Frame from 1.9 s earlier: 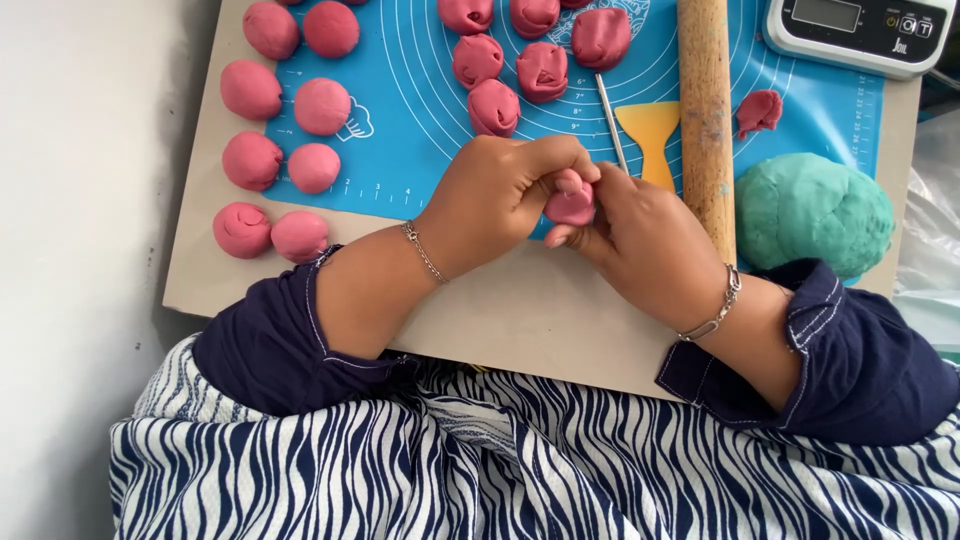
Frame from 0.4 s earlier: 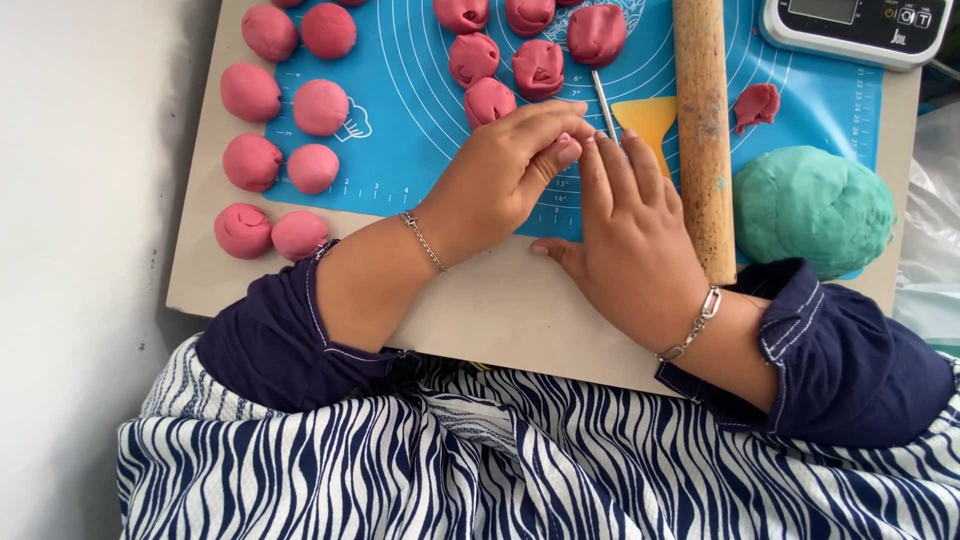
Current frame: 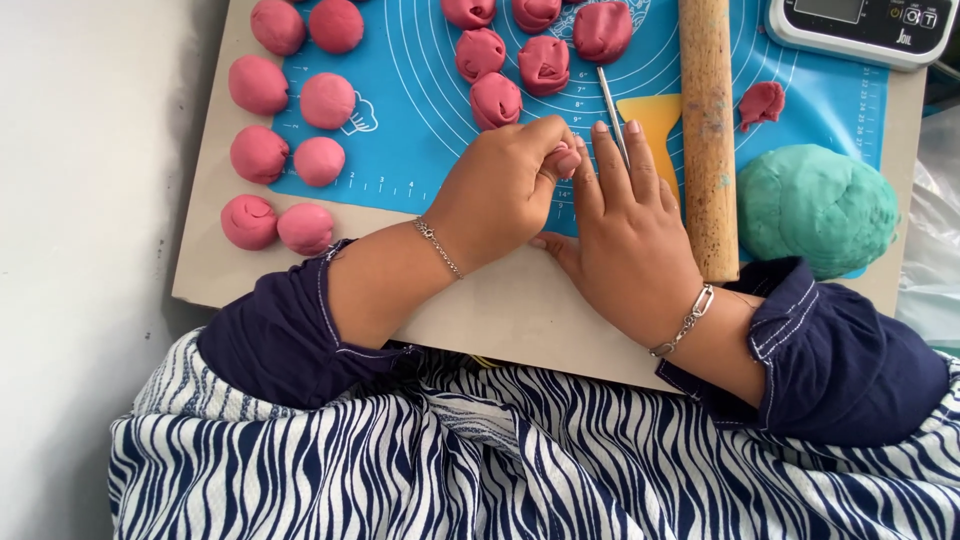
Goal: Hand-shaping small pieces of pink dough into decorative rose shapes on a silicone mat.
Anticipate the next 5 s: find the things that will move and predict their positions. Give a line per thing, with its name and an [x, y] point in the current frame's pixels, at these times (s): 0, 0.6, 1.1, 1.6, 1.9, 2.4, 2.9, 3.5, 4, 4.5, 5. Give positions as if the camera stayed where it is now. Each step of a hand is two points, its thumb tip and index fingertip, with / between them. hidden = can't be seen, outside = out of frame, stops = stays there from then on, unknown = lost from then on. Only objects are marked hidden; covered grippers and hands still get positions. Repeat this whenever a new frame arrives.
pink dough ball: [562, 158] [547, 145] [529, 150] [561, 160] [576, 170] [557, 222] [569, 199] [579, 212] stops
left hand: [570, 153]/[561, 169] [591, 153]/[586, 111] [572, 140]/[570, 160] [600, 156]/[571, 167] [600, 171]/[590, 117] [552, 137]/[542, 152] [529, 113]/[520, 129] [540, 157]/[532, 169] [535, 162]/[532, 172] [544, 167]/[534, 174] [546, 170]/[536, 177]
right hand: [528, 236]/[574, 145] [538, 218]/[596, 125] [552, 212]/[579, 137] [536, 239]/[590, 124] [561, 197]/[601, 107] [549, 225]/[542, 217] [582, 215]/[521, 194] [561, 210]/[556, 209] [551, 216]/[559, 158] [578, 196]/[553, 195] [568, 184]/[560, 204]

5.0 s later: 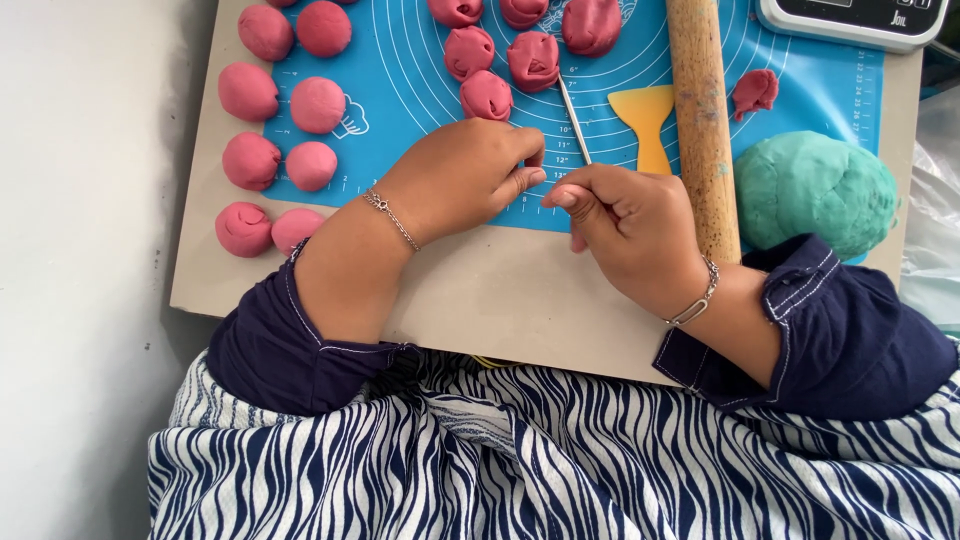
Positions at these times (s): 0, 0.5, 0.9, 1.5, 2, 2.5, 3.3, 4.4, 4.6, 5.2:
pink dough ball: [570, 202] [577, 158] [535, 167] [581, 191] [595, 204] [581, 203] [561, 203] [567, 189] [572, 188] [569, 205]
left hand: [539, 168]/[530, 175] [536, 119]/[596, 171] [554, 115]/[585, 136] [560, 154]/[606, 196] [555, 151]/[555, 158] [564, 147]/[564, 158] [551, 138]/[543, 146] [588, 173]/[577, 191] [582, 179]/[585, 182] [563, 121]/[537, 174]
right hand: [561, 182]/[554, 202] [601, 228]/[572, 102] [566, 264]/[606, 118] [517, 220]/[578, 98] [590, 180]/[558, 162] [551, 226]/[599, 263] [597, 212]/[558, 194] [530, 201]/[571, 106] [545, 203]/[566, 104] [575, 199]/[554, 191]

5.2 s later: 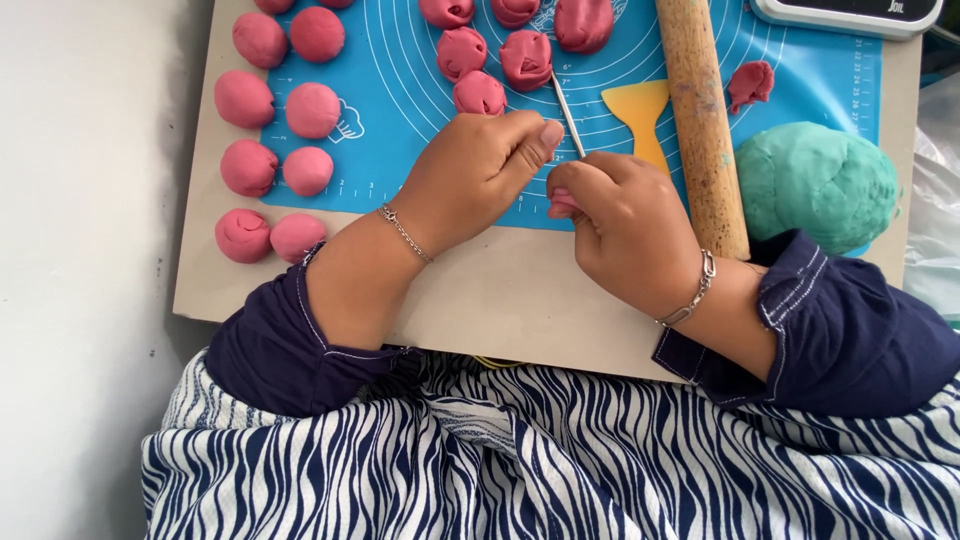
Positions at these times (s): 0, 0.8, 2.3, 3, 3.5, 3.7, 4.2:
pink dough ball: [564, 202] [569, 191] [524, 122] [544, 132] [560, 141] [560, 144] [523, 164]
left hand: [553, 119]/[530, 172] [541, 123]/[519, 155] [563, 119]/[570, 98] [553, 111]/[506, 176] [495, 71]/[533, 121] [455, 44]/[512, 89] [458, 49]/[506, 102]
right hand: [570, 197]/[548, 188] [533, 209]/[549, 173] [542, 199]/[562, 107] [540, 200]/[565, 108] [636, 156]/[595, 126] [590, 178]/[576, 117] [514, 165]/[513, 151]

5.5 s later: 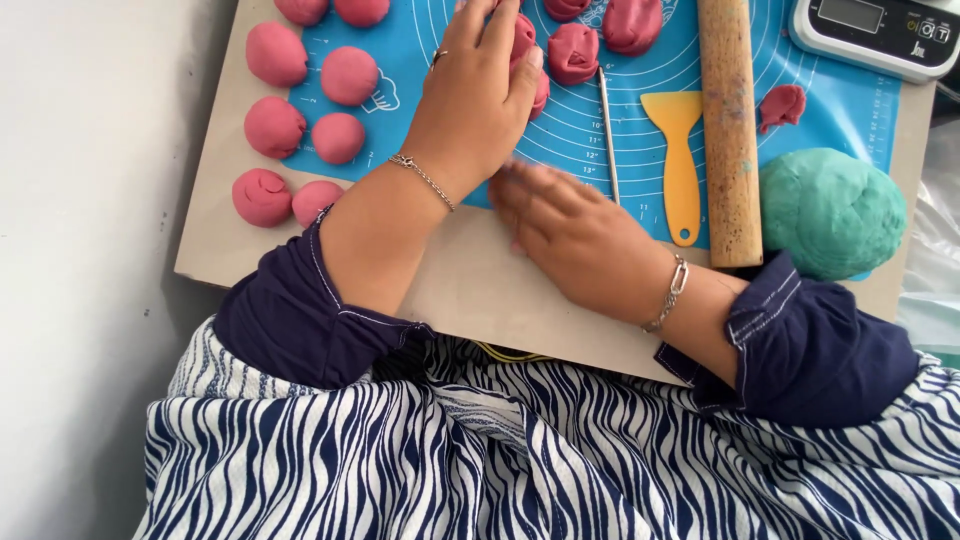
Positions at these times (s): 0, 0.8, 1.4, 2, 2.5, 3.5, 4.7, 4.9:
left hand: [535, 50]/outside [545, 74]/[521, 13] [547, 79]/[525, 18] [549, 89]/[527, 22] [547, 93]/[527, 23] [547, 99]/[532, 26] stops
right hand: [512, 241]/[491, 189] [590, 212]/[544, 169] [553, 223]/[524, 221] [539, 216]/[532, 165] [576, 206]/[527, 201] [537, 218]/[524, 200] [547, 229]/[514, 207] [587, 202]/[538, 184]

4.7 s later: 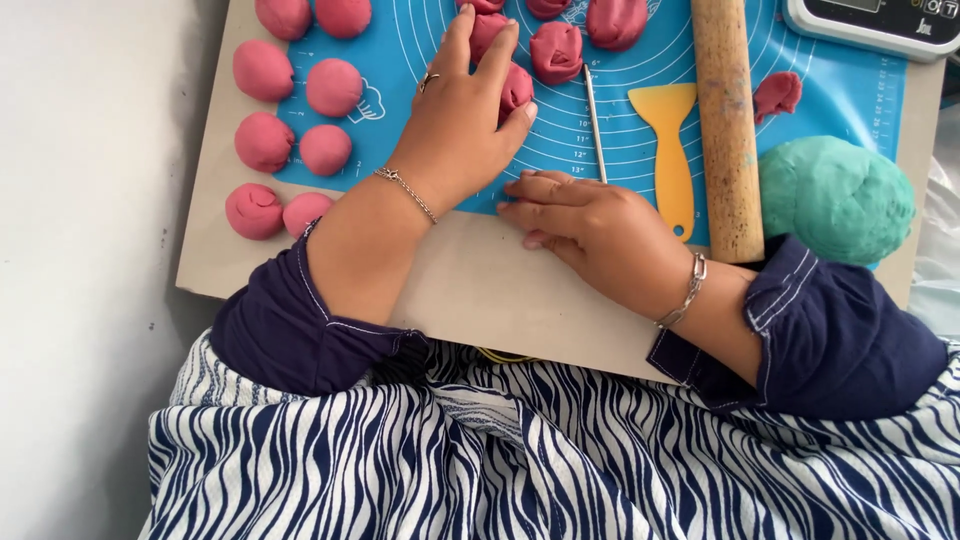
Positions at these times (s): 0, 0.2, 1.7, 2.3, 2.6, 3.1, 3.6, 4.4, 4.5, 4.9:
left hand: [529, 106]/[514, 29] [527, 104]/[513, 30] [525, 96]/[514, 33] [515, 78]/[505, 28] [522, 87]/[504, 28] stops
right hand: [535, 233]/[500, 212] [573, 205]/[521, 190] [508, 255]/[467, 211] [577, 182]/[554, 161] [529, 262]/[482, 227] [536, 268]/[481, 249] [548, 214]/[534, 153] [543, 270]/[489, 236] [547, 255]/[513, 197] [568, 197]/[523, 168]

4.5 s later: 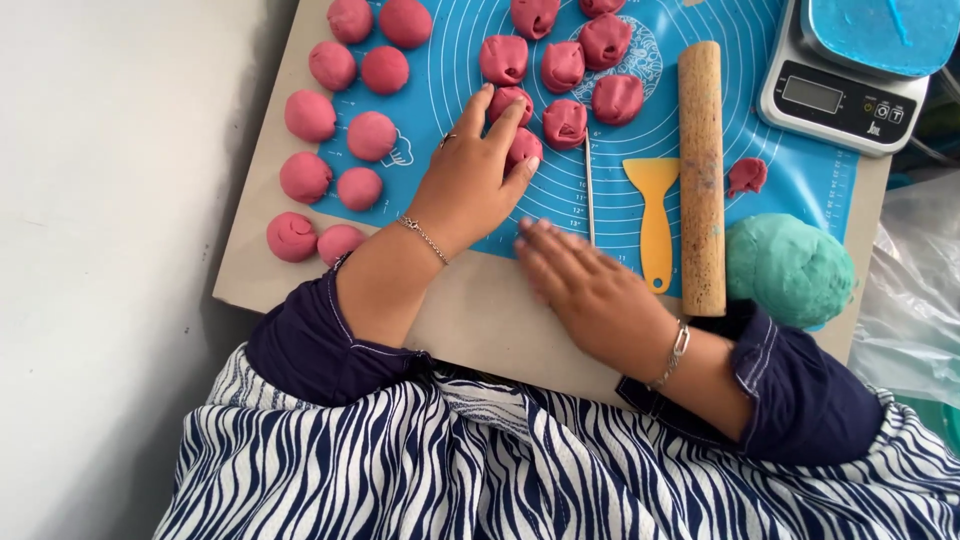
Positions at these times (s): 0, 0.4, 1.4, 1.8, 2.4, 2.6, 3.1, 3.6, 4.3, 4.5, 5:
pink dough ball: [533, 263] [534, 262] hidden hidden hidden hidden [526, 284] [523, 272] [527, 284] [528, 288] [533, 244]
left hand: [531, 158]/[523, 103] [532, 154]/[524, 102] [532, 157]/[523, 101] [532, 162]/[525, 101] [533, 156]/[521, 97] [534, 147]/[522, 95] [497, 253]/[507, 219] [476, 279]/[483, 254] [459, 272]/[468, 243] [452, 275]/[461, 247] [431, 279]/[447, 254]
right hand: [542, 295]/[518, 244] [564, 251]/[529, 224] [505, 278]/[487, 260] [503, 276]/[485, 236] [513, 308]/[495, 269] [489, 276]/[489, 229] [525, 297]/[509, 260] [518, 288]/[511, 245] [510, 291]/[493, 275] [528, 295]/[504, 265] [541, 263]/[513, 236]

